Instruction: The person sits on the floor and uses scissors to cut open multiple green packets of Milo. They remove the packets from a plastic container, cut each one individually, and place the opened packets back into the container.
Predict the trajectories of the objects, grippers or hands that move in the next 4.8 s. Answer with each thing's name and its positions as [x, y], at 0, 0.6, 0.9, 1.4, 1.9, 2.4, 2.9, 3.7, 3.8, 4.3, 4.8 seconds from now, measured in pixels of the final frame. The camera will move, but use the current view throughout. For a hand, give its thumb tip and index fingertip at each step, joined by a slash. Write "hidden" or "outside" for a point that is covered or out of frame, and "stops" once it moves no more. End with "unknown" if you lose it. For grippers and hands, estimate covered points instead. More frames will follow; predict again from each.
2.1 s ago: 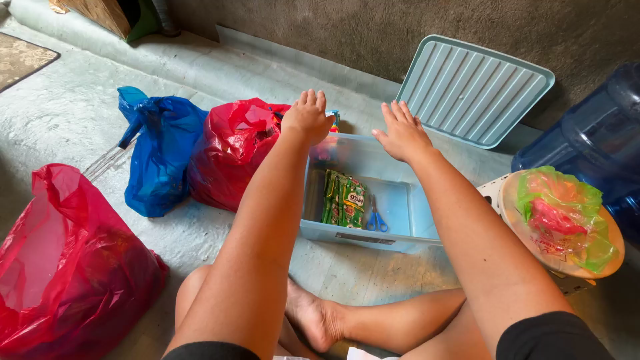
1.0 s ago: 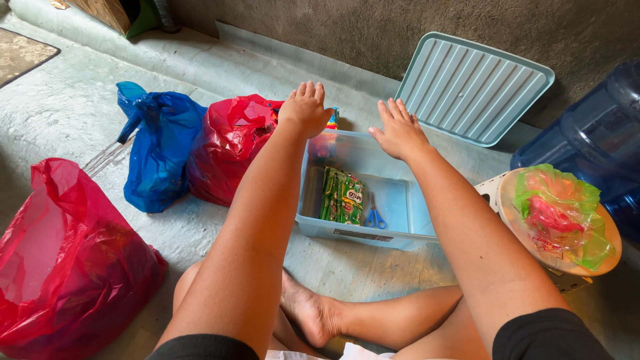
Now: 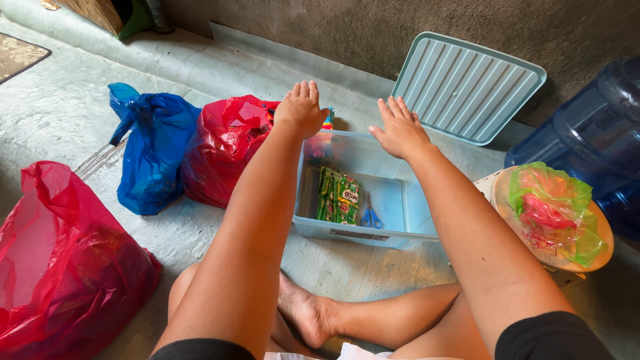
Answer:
blue-handled scissors: [370, 214] [370, 214] [370, 214] [370, 214] [370, 214] [370, 214] [380, 235] [372, 208] [371, 208] [349, 187] [321, 193]
left hand: [328, 110]/[311, 81] [328, 131]/[319, 112] [327, 149]/[312, 123] [324, 197]/[310, 172] [298, 218]/[305, 195] [318, 215]/[319, 197] [323, 219]/[322, 198] [322, 221]/[323, 203] [322, 220]/[323, 203] [330, 210]/[340, 212] [329, 225]/[336, 221]
right hand: [372, 128]/[382, 100] [370, 139]/[380, 110] [359, 163]/[367, 136] [363, 203]/[371, 177] [360, 227]/[366, 208] [372, 221]/[373, 211] [380, 241]/[373, 224] [384, 230]/[385, 223] [386, 227]/[386, 225] [357, 199]/[354, 197] [346, 203]/[340, 201]

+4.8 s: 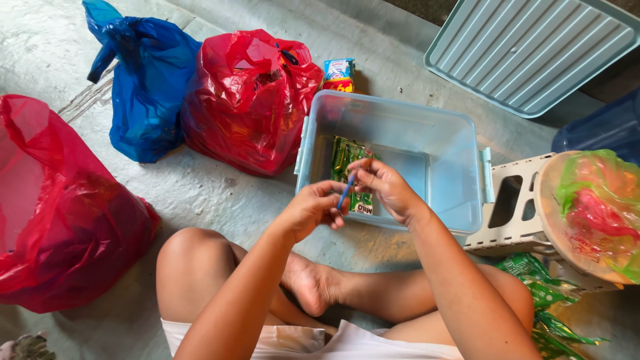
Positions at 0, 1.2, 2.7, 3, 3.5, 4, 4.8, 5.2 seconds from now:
blue-handled scissors: [351, 182] [305, 162] [203, 192] [206, 174] [306, 149] [318, 141] [276, 75] [283, 74]
clear blue plastic container: [392, 162] [392, 162] [392, 162] [392, 162] [392, 162] [392, 168] [482, 62] [460, 135]
strip of green Milo packets: [350, 170] [368, 168] [235, 196] [229, 196] stops
left hand: [341, 196]/[349, 192] [318, 186]/[319, 179] [227, 188]/[212, 196] [233, 171]/[208, 166] [318, 154]/[294, 145] [322, 149]/[296, 141] [272, 68]/[292, 61] [285, 90]/[309, 68]
right hand: [361, 172]/[354, 168] [367, 174]/[387, 140] [261, 213]/[253, 193] [279, 200]/[271, 176] [425, 177]/[427, 158] [463, 181]/[483, 172] [541, 150]/[577, 132] [576, 162]/[613, 144]

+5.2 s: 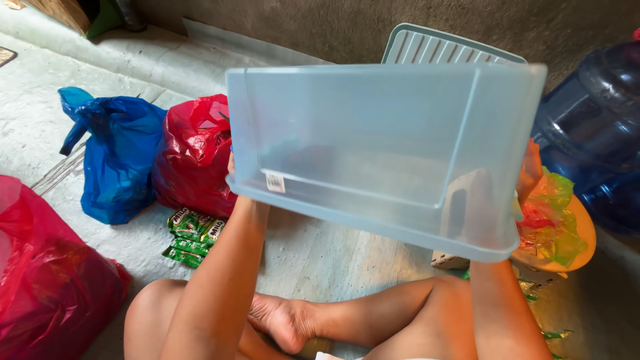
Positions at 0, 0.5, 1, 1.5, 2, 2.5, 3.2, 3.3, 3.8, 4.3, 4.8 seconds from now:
blue-handled scissors: [226, 124] [232, 122] [236, 134] [249, 148] [260, 152] [263, 152] [167, 216] [152, 225] [154, 235] [158, 228] [174, 192]
clear blue plastic container: [380, 155] [383, 143] [382, 124] [363, 186] [360, 199] [361, 200] [368, 202] stops
left hand: [238, 137]/[256, 117] [233, 131]/[239, 133] [241, 134]/[257, 127] [257, 144]/[268, 157] [273, 152]/[276, 157] [277, 157]/[271, 163] [184, 220]/[180, 214] [163, 221]/[170, 220] [162, 226]/[174, 229] [165, 220]/[174, 224] [193, 191]/[183, 188]
right hand: [482, 166]/[505, 147] [465, 185]/[480, 173] [461, 185]/[472, 176] [442, 197]/[444, 193] [434, 203]/[434, 204] [430, 202]/[449, 186] [244, 226]/[239, 214] [233, 234]/[229, 224] [227, 245]/[235, 215] [217, 232]/[228, 215] [234, 233]/[249, 192]

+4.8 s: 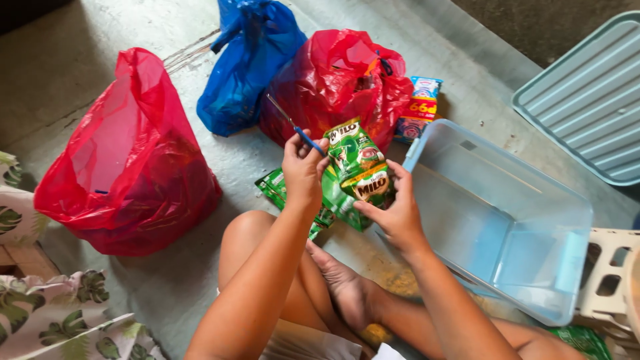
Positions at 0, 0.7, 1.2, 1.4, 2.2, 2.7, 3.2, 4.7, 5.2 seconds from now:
blue-handled scissors: [300, 133] [346, 126] [341, 148] [356, 219] [355, 270] stops
strip of green Milo packets: [342, 192] [372, 233] [374, 243] [387, 246] [374, 238] [372, 238] stops
left hand: [322, 140]/[306, 131] [365, 151]/[354, 132] [360, 170]/[348, 158] [363, 237]/[361, 220] [335, 295]/[338, 276] [337, 293]/[343, 273] [333, 298]/[354, 270] [331, 289]/[349, 275] [335, 290]/[355, 268]
right hand: [358, 203]/[383, 165] [400, 225]/[413, 215] [412, 236]/[409, 197] [422, 234]/[420, 194] [408, 254]/[407, 202] [406, 257]/[404, 204] [411, 253]/[406, 203] [407, 265]/[405, 206] [400, 270]/[396, 212]

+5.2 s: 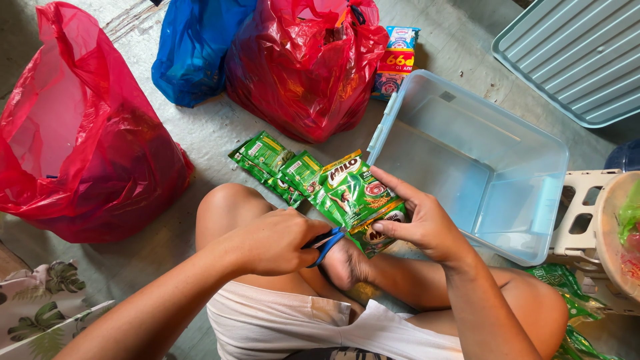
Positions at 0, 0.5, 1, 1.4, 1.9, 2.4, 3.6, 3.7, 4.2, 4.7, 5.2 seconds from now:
blue-handled scissors: [335, 235] [338, 236] [337, 236] [334, 242] [341, 233] [327, 169] [273, 136] [274, 139] [285, 141] [290, 144] [314, 142]
strip of green Milo packets: [338, 201] [336, 201] [334, 201] [333, 202] [324, 199] [347, 181] [304, 167] [305, 169] [308, 169] [316, 172] [335, 167]
single green Milo packet: hidden hidden hidden hidden [350, 199] [400, 126] [361, 132] [369, 127] [406, 144] [396, 153] [396, 153]
left hand: [311, 256]/[331, 232] [317, 253]/[334, 235] [316, 252]/[333, 237] [320, 254]/[316, 247] [319, 247]/[327, 238] [347, 196]/[337, 160] [290, 143]/[286, 134] [290, 145]/[285, 136] [300, 149]/[296, 141] [306, 153]/[303, 147] [332, 154]/[332, 144]
right hand: [376, 229]/[370, 172] [373, 234]/[365, 179] [382, 225]/[365, 183] [377, 231]/[360, 190] [377, 230]/[360, 185] [386, 169]/[395, 123] [368, 149]/[364, 137] [377, 147]/[376, 132] [417, 155]/[418, 149] [392, 161]/[396, 152] [360, 190]/[365, 162]

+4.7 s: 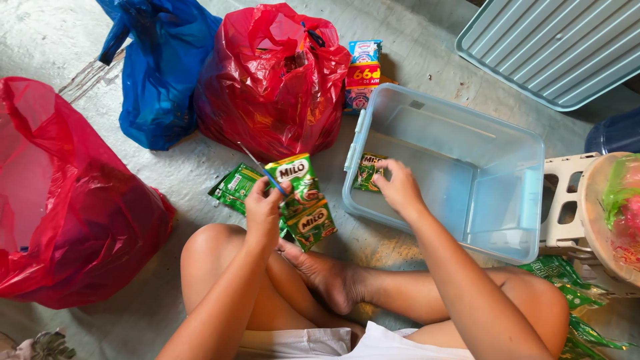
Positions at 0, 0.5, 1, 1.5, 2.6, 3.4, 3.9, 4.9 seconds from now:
blue-handled scissors: [268, 176] [289, 176] [315, 263] [333, 269] [334, 269] [337, 271] [336, 275] [345, 263]
strip of green Milo packets: [298, 200] [313, 197] [344, 224] [337, 239] [333, 239] [330, 237] [324, 238] [311, 235]
left hand: [285, 184]/[282, 177] [307, 186]/[307, 174] [308, 295]/[307, 276] [314, 302]/[322, 271] [312, 295]/[323, 276] [318, 294]/[326, 276] [323, 292]/[325, 278] [325, 282]/[337, 268]
right hand: [375, 176]/[377, 165] [341, 217]/[343, 188] [392, 220]/[392, 184] [385, 248]/[381, 207] [378, 254]/[374, 204] [372, 263]/[368, 207] [369, 267]/[364, 218] [368, 267]/[367, 210]

